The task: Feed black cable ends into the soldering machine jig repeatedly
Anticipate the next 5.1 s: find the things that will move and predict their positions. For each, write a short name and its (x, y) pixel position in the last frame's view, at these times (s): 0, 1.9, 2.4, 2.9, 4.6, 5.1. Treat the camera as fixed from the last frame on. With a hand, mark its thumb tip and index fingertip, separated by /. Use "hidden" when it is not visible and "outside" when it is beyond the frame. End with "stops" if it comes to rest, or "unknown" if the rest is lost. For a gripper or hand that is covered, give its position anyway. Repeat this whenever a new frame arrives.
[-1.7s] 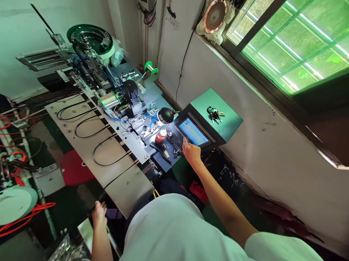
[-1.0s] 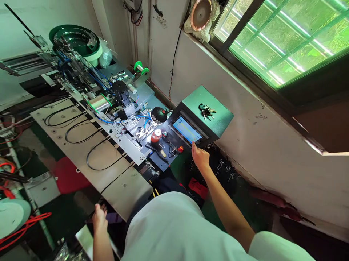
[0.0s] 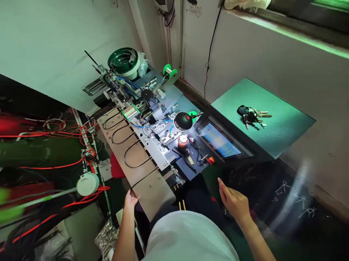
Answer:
black cable: hidden (124, 192) (125, 192) (128, 189) (138, 191) (138, 191)
right hand: (222, 185)/(218, 179) (218, 203)/(217, 205) unknown

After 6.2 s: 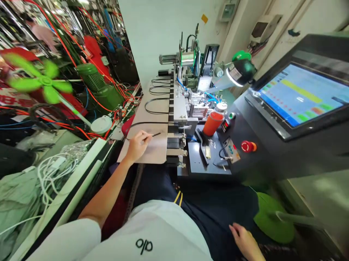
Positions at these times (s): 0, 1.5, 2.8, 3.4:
black cable: (131, 126) (144, 124) (137, 126) (134, 125)
left hand: (151, 137)/(153, 137) (188, 131)/(186, 137) (180, 134)/(178, 139) (178, 133)/(183, 135)
right hand: (231, 224)/(228, 226) (191, 132)/(189, 138) (192, 134)/(190, 141) (187, 131)/(187, 138)

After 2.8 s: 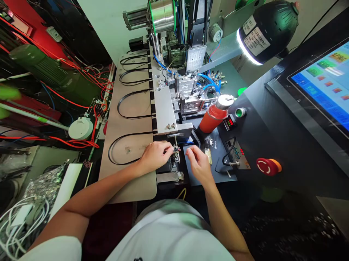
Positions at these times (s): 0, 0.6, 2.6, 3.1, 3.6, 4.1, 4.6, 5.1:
black cable: (109, 152) (104, 153) (107, 130) stops
black cable: hidden hidden hidden (95, 174) (99, 168) (98, 183) (98, 179) (98, 179)
left hand: (172, 148)/(170, 155) (169, 151)/(176, 149) (71, 169)/(73, 170) (174, 160)/(172, 162) (177, 169)/(175, 173) (173, 151)/(172, 158) (171, 148)/(171, 154) (173, 147)/(171, 153)
right hand: (187, 150)/(187, 158) (180, 145)/(181, 154) unknown

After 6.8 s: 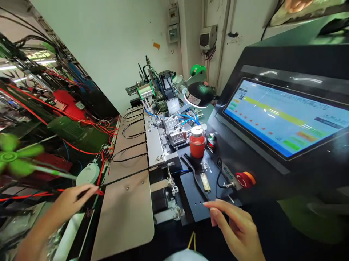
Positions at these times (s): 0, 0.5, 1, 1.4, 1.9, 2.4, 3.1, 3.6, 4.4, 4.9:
black cable: (105, 186) (105, 183) (106, 179) (103, 195) (109, 201) (108, 195) stops
right hand: (212, 209)/(204, 205) (203, 201)/(196, 202) (189, 200)/(184, 202) (173, 193)/(173, 197) (176, 189)/(175, 194) (186, 183)/(187, 188) (178, 177)/(178, 184) (181, 179)/(181, 186) (173, 184)/(177, 192) (182, 178)/(181, 184)

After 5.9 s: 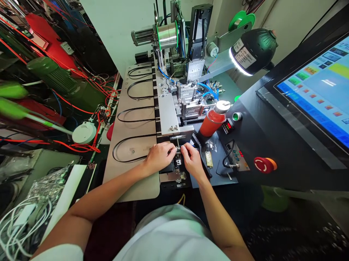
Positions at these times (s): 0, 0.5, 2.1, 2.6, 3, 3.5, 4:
black cable: (113, 153) (108, 150) (114, 133) stops
black cable: hidden hidden hidden hidden hidden (106, 176) (99, 186)
right hand: (182, 146)/(183, 155) (184, 147)/(185, 156) (228, 185)/(221, 181) (227, 177)/(217, 180) (211, 174)/(203, 177) (188, 165)/(187, 171) (190, 162)/(188, 169)

